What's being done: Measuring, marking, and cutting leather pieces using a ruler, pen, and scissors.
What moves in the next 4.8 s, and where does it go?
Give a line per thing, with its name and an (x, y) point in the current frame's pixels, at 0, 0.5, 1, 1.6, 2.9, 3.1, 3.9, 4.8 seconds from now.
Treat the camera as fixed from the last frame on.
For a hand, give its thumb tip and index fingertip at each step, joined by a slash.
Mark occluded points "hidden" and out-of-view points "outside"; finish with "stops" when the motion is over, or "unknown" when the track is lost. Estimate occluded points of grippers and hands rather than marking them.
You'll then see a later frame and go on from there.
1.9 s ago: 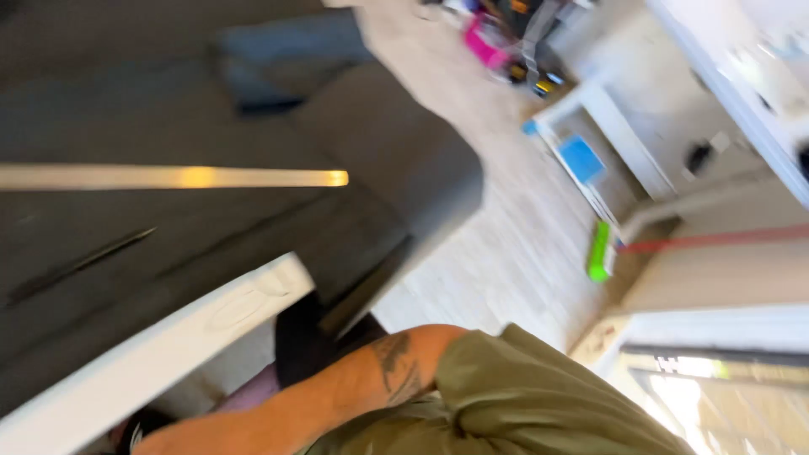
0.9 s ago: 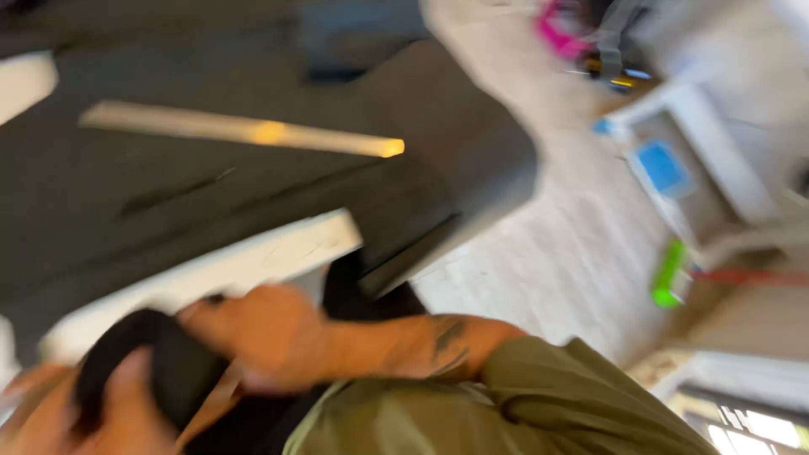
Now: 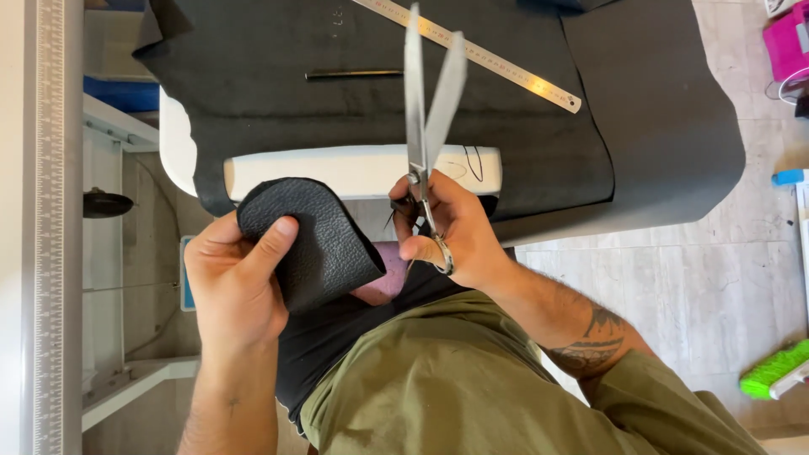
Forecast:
small rounded black leather piece: (313, 243) (355, 253) (352, 245) (343, 242) (356, 232) (359, 231) (343, 247) (345, 267)
large metal scissors: (418, 174) (428, 159) (441, 150) (437, 144) (445, 139) (449, 137) (433, 169) (405, 257)
left hand: (294, 217)/(281, 211) (346, 241)/(329, 241) (310, 241)/(311, 229) (300, 239)/(296, 228) (336, 252)/(327, 222) (342, 252)/(324, 215) (355, 236)/(338, 231) (357, 249)/(339, 241)
right hand: (395, 258)/(392, 193) (377, 226)/(398, 179) (380, 213)/(405, 171) (381, 210)/(403, 172) (385, 202)/(412, 165) (387, 200)/(414, 164) (374, 223)/(401, 193) (405, 306)/(419, 292)

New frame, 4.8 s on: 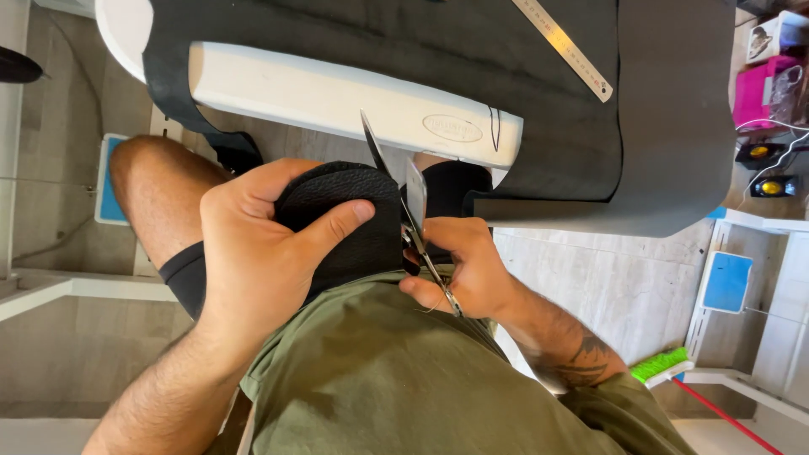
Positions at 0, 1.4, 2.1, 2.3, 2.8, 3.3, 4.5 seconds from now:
small rounded black leather piece: (348, 221) (355, 226) (349, 231) (348, 232) (338, 250) (347, 265) (341, 291)
large metal scissors: (411, 221) (415, 227) (422, 236) (426, 242) (436, 246) (418, 251) (422, 267)
left hand: (366, 202)/(345, 188) (372, 208)/(355, 193) (365, 219)/(359, 201) (362, 225)/(359, 207) (358, 243)/(352, 228) (368, 259)/(375, 243) (357, 280)/(364, 223)
right hand: (403, 277)/(417, 263) (402, 262)/(430, 255) (413, 269)/(420, 251) (418, 276)/(421, 255) (427, 283)/(425, 255) (416, 295)/(421, 270) (430, 300)/(435, 281)

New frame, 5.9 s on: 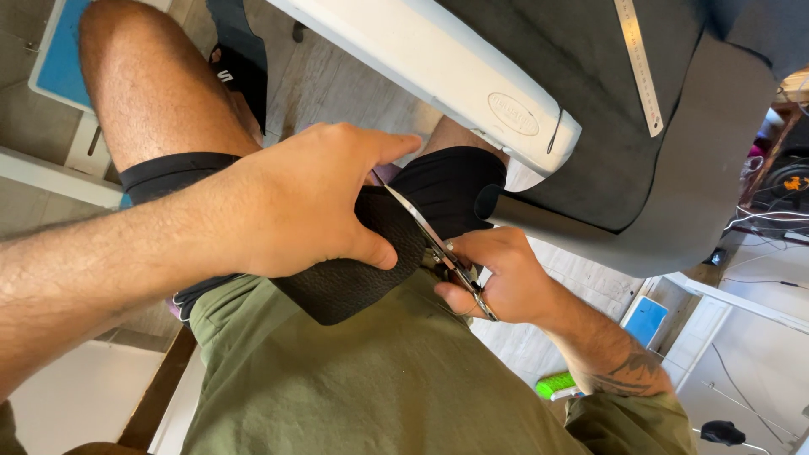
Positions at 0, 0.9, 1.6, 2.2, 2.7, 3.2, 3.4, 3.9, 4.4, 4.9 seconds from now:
small rounded black leather piece: (363, 265) (361, 271) (360, 266) (352, 277) (356, 273) (345, 278) (344, 277) (370, 261) (366, 203) (373, 148)
large metal scissors: (440, 249) (439, 254) (437, 253) (440, 264) (433, 258) (434, 263) (431, 262) (499, 192) (526, 150) (553, 140)
left hand: (391, 264)/(415, 144) (387, 273)/(421, 117) (389, 265)/(420, 99) (376, 281)/(424, 121) (384, 279)/(428, 103) (369, 284)/(425, 116) (368, 284)/(426, 114) (391, 275)/(447, 99) (350, 226)/(394, 60) (393, 172)/(360, 57)
right hand: (438, 283)/(446, 266) (436, 293)/(436, 270) (435, 283)/(446, 272) (439, 283)/(445, 274) (426, 286)/(446, 279) (431, 282)/(443, 275) (424, 293)/(427, 268) (439, 261)/(442, 189) (437, 204)/(458, 152) (454, 168)/(481, 131)

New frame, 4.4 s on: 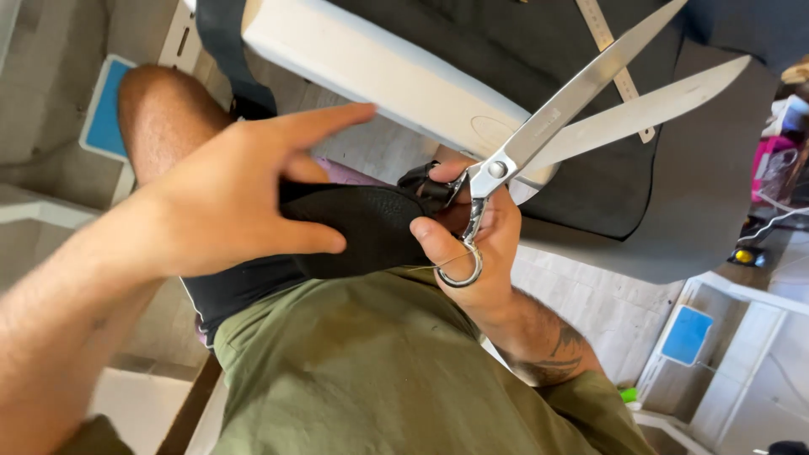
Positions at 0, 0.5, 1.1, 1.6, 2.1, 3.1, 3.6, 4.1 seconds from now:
small rounded black leather piece: (356, 227) (358, 179) (306, 150) (324, 163) (340, 177) (327, 190) (328, 198) (333, 206)
large metal scissors: (497, 169) (522, 159) (456, 234) (408, 230) (417, 209) (418, 241) stops
left hand: (341, 249)/(374, 102) (377, 198)/(343, 103) (326, 163)/(288, 68) (346, 175)/(310, 81) (357, 188)/(329, 98) (336, 209)/(334, 103) (335, 223)/(346, 114) (337, 228)/(353, 107)
right hand: (419, 224)/(438, 176) (431, 191)/(458, 155) (431, 279)/(425, 234) (398, 278)/(391, 241) (398, 250)/(418, 249) (409, 269)/(412, 251) (406, 273)/(420, 266) (412, 274)/(421, 263)

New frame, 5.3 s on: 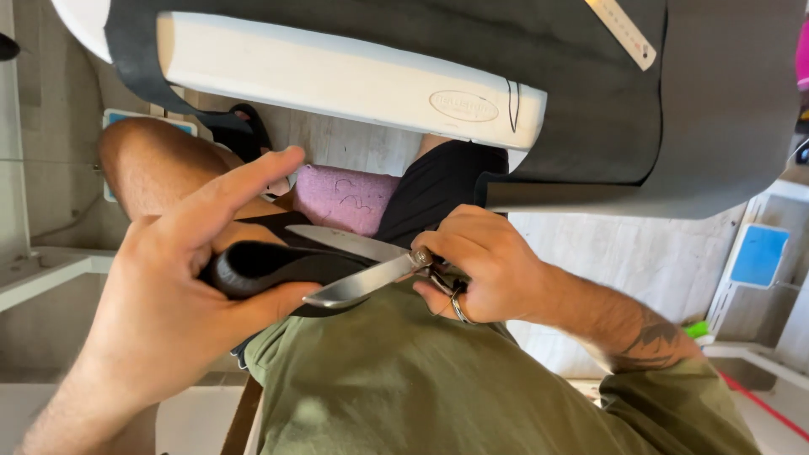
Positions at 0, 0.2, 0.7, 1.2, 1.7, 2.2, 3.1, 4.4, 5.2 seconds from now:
small rounded black leather piece: (284, 268) (273, 272) (279, 280) (318, 205) (353, 175) (347, 184) (353, 192) outside outside
large metal scissors: (418, 258) (419, 260) (424, 264) (607, 139) outside outside stops
left hand: (310, 292)/(299, 152) (299, 291)/(292, 155) (309, 290)/(294, 152) (328, 216)/(287, 121) (299, 177)/(320, 117) (276, 197)/(318, 115) (277, 244)/(310, 133) outside outside/(239, 3)
right hand: (413, 280)/(418, 254) (414, 277)/(421, 255) (424, 272)/(432, 259) (556, 183)/(586, 132) (624, 51)/outside (638, 57)/(664, 7) (395, 265)/(391, 192) outside outside

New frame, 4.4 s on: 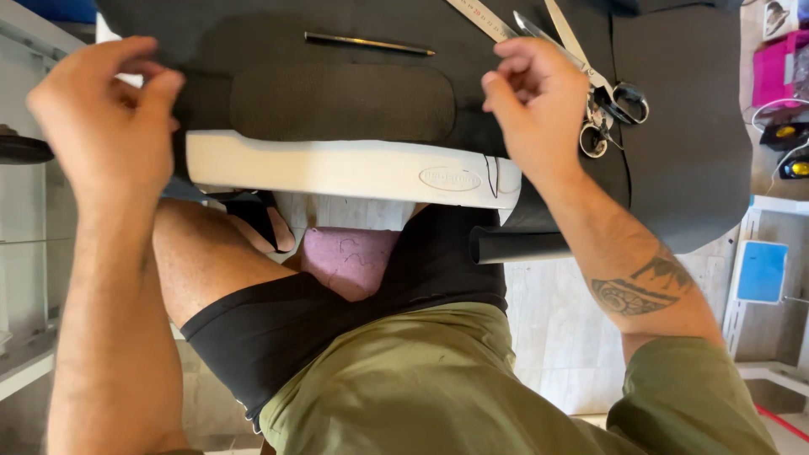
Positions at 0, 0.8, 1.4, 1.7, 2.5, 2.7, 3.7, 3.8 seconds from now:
black pen: (369, 44) (396, 0) (415, 58) (386, 36) (388, 33) (384, 31) (544, 14) (545, 30)
left hand: (170, 81)/(160, 51) (229, 119)/(249, 133) (217, 125)/(241, 134) (177, 119)/(202, 130) (335, 207)/(254, 133) (334, 202)/(254, 127) (341, 176)/(260, 88) (343, 174)/(262, 91)
right hand: (488, 76)/(488, 57) (432, 25)/(416, 9) (421, 73)/(414, 59) (392, 54)/(384, 45) (389, 59)/(385, 52) (387, 58)/(384, 53) (530, 11)/(494, 31) (524, 28)/(491, 45)

